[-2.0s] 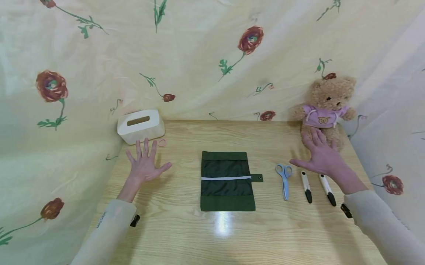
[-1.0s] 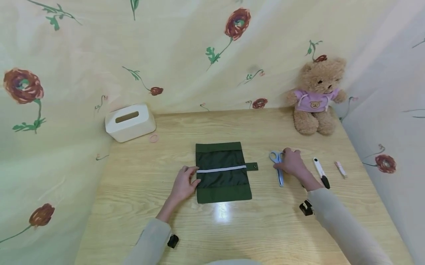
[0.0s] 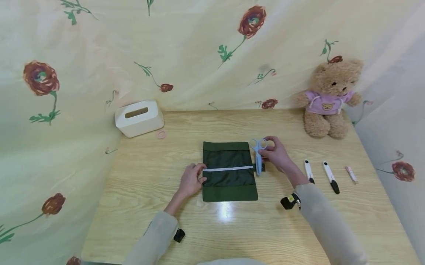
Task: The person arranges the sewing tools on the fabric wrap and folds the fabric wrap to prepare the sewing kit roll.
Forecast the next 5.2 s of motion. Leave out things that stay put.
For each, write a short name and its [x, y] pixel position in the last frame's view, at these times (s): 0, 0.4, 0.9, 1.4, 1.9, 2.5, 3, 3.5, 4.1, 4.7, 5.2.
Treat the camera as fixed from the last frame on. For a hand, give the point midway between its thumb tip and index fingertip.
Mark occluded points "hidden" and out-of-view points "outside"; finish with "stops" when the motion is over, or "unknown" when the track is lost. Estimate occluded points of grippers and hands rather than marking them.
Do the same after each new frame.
light blue scissors: [258, 155] [233, 149] [214, 148] [209, 152] [208, 155] [209, 163] [209, 166] stops
left hand: [213, 173] [213, 173] [212, 174] [212, 173] [212, 173] [212, 172] [212, 173] [213, 173] [214, 172] [220, 171] [222, 172]
right hand: [269, 144] [245, 139] [226, 138] [219, 141] [216, 147] [217, 153] [217, 157] [218, 159] [276, 151] [315, 166] [313, 168]

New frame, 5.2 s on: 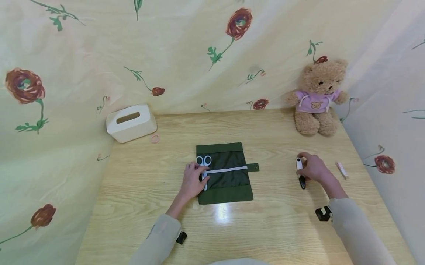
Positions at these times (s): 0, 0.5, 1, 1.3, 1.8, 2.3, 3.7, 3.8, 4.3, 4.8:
white thread snips with black cap: [301, 173] [300, 173] [281, 163] [260, 158] [228, 153] [214, 154] [214, 166] [214, 167] [214, 170] [214, 172]
right hand: [304, 166] [303, 164] [287, 154] [266, 149] [235, 144] [222, 145] [220, 158] [220, 159] [220, 162] [221, 163]

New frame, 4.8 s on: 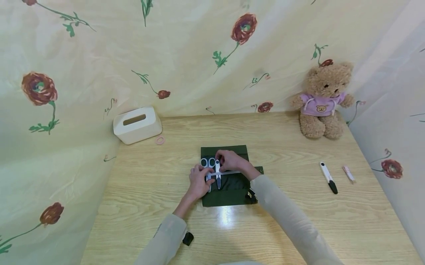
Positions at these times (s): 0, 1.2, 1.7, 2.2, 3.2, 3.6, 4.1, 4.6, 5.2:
white thread snips with black cap: [329, 177] [329, 177] [330, 178] [325, 177] [292, 169] [268, 165] [246, 158] [232, 156] [228, 161]
left hand: [222, 176] [224, 173] [227, 174] [230, 173] stops
right hand: [225, 165] [334, 161] [333, 169] [328, 169] [298, 159] [275, 155] [254, 149] [240, 147] [235, 152]

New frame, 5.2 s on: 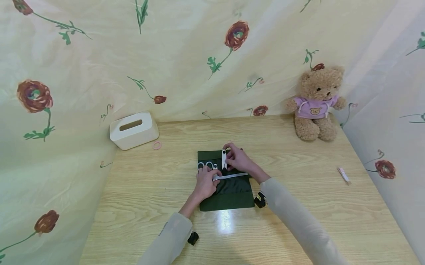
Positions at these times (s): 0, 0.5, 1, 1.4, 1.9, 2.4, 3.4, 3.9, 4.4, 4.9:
white thread snips with black cap: [224, 164] [224, 167] [224, 173] [223, 175] stops
small pale pink sewing tool: [344, 175] [344, 175] [344, 175] [344, 175] [344, 175] [344, 175] [344, 175] [345, 176] [337, 174] [328, 172]
left hand: [227, 179] [227, 179] [227, 178] [227, 179] [227, 179] [227, 179] [233, 176] [234, 176] stops
right hand: [231, 155] [229, 159] [230, 164] [230, 165] [230, 167] [230, 168] [351, 160] [349, 170] unknown

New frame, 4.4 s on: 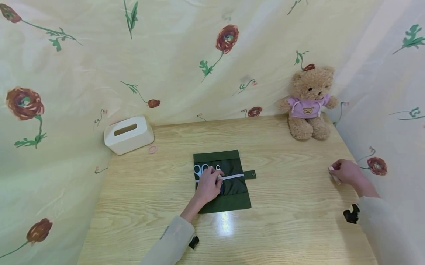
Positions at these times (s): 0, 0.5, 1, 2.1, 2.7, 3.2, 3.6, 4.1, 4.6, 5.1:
small pale pink sewing tool: [330, 172] [322, 171] [287, 166] [227, 168] [226, 170] [226, 172] [226, 172] [227, 173] [227, 176] [227, 177]

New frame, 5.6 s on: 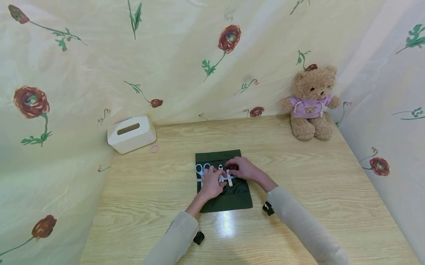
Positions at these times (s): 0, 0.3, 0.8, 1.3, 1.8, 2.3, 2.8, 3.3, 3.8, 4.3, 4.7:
dark green fabric wrap: [225, 182] [225, 182] [223, 182] [224, 182] [226, 182] [228, 184] [227, 184] [227, 182] [226, 178] [224, 174] [225, 172]
light blue scissors: [202, 174] [202, 174] [204, 185] [209, 190] [219, 197] [226, 202] [226, 202] [225, 199] [221, 189] [218, 177] [219, 177]
white thread snips with black cap: hidden hidden [213, 182] [217, 184] [225, 189] [228, 191] [227, 191] [227, 190] hidden hidden hidden
small pale pink sewing tool: [229, 178] [229, 178] [229, 178] [230, 174] [227, 172] [224, 174] [225, 174] [225, 174] [225, 173] stops
left hand: [233, 180] [228, 171] [230, 162] [221, 163] [212, 176] [214, 192] [214, 194] [215, 196] [210, 186] [210, 176] [228, 188]
right hand: [235, 169] [237, 176] [232, 216] [244, 211] [257, 198] [263, 189] [260, 191] [257, 192] [259, 184] [256, 172] [254, 174]

